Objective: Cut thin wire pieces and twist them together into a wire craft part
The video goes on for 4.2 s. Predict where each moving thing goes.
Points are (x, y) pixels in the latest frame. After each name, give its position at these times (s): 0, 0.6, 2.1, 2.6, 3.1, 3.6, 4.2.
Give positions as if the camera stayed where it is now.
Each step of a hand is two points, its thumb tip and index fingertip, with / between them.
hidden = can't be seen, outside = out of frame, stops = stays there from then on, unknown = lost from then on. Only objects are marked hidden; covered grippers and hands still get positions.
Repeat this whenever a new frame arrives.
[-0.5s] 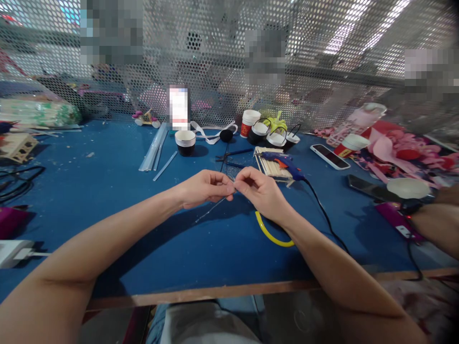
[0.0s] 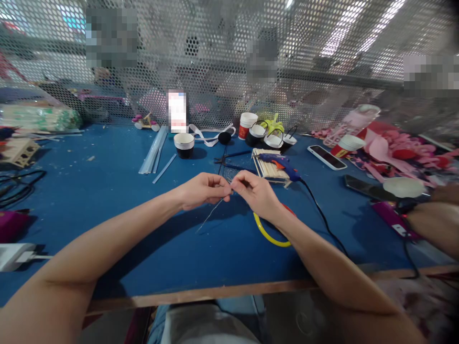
thin twisted wire piece: (217, 205) (229, 187) (222, 207) (220, 203) (222, 185) (219, 191) (221, 192)
left hand: (234, 190)/(229, 195) (227, 191)/(227, 194) (230, 180)/(226, 185) (229, 184)/(225, 187) (226, 169)/(221, 175) (227, 172)/(226, 176) (230, 169)/(224, 175)
right hand: (234, 180)/(235, 188) (230, 181)/(237, 195) (236, 176)/(236, 183) (230, 177)/(233, 185) (227, 162)/(229, 169) (227, 162)/(232, 171) (229, 160)/(225, 166)

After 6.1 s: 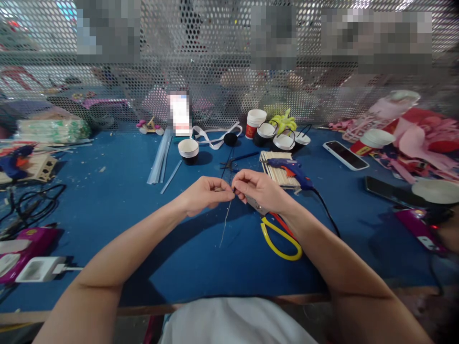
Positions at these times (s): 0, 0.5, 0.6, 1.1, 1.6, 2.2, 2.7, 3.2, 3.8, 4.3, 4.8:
thin twisted wire piece: (228, 212) (230, 214) (230, 214) (228, 212) (226, 212) (226, 210) (226, 202) (225, 208) (228, 219) (225, 221) (223, 216)
left hand: (237, 196)/(229, 198) (235, 193)/(228, 196) (236, 193)/(228, 196) (236, 194)/(229, 196) (235, 193)/(229, 196) (234, 192)/(229, 193) (232, 185)/(224, 188) (231, 189)/(223, 192) (235, 206)/(231, 205) (236, 208)/(232, 207) (237, 199)/(234, 200)
right hand: (233, 183)/(235, 188) (235, 184)/(233, 187) (235, 185)/(234, 187) (236, 186)/(233, 187) (237, 187)/(236, 188) (238, 187)/(238, 190) (239, 179)/(238, 187) (275, 165)/(271, 174) (245, 202)/(236, 188) (235, 201)/(239, 202) (236, 194)/(239, 196)

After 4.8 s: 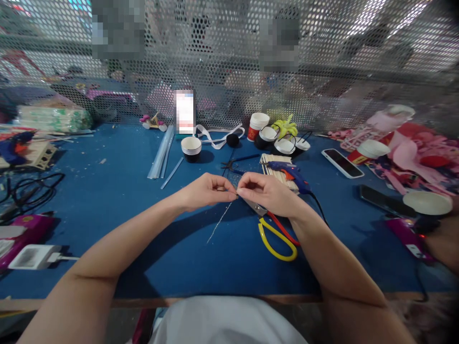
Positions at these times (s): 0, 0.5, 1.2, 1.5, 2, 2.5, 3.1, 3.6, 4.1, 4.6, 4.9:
thin twisted wire piece: (224, 212) (227, 197) (232, 193) (231, 192) (231, 197) (229, 202) (231, 215) (233, 218) (231, 214) (230, 223) (228, 220)
left hand: (239, 196)/(236, 198) (232, 177)/(227, 181) (233, 181)/(229, 180) (232, 179)/(227, 182) (231, 177)/(226, 181) (232, 182)/(227, 183) (231, 198)/(228, 198) (231, 200)/(232, 197) (226, 197)/(222, 196) (232, 204)/(225, 202) (228, 204)/(223, 202)
right hand: (238, 192)/(241, 194) (236, 186)/(231, 182) (229, 188)/(231, 189) (228, 189)/(230, 190) (227, 185)/(229, 188) (226, 190)/(229, 189) (225, 205)/(230, 203) (227, 206)/(232, 206) (222, 203)/(227, 205) (222, 212)/(228, 209) (221, 207)/(225, 206)

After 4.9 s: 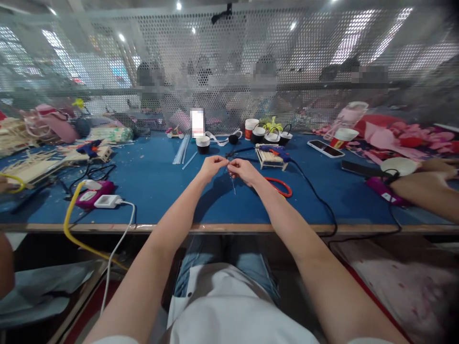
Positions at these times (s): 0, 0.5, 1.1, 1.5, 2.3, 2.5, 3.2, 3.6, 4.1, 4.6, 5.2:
right hand: (226, 167)/(229, 168) (227, 166)/(230, 169) (227, 169)/(231, 169) (227, 169)/(231, 169) (227, 167)/(231, 167) (226, 167)/(232, 168) (234, 160)/(235, 161) (233, 159)/(234, 162) (227, 165)/(230, 168) stops

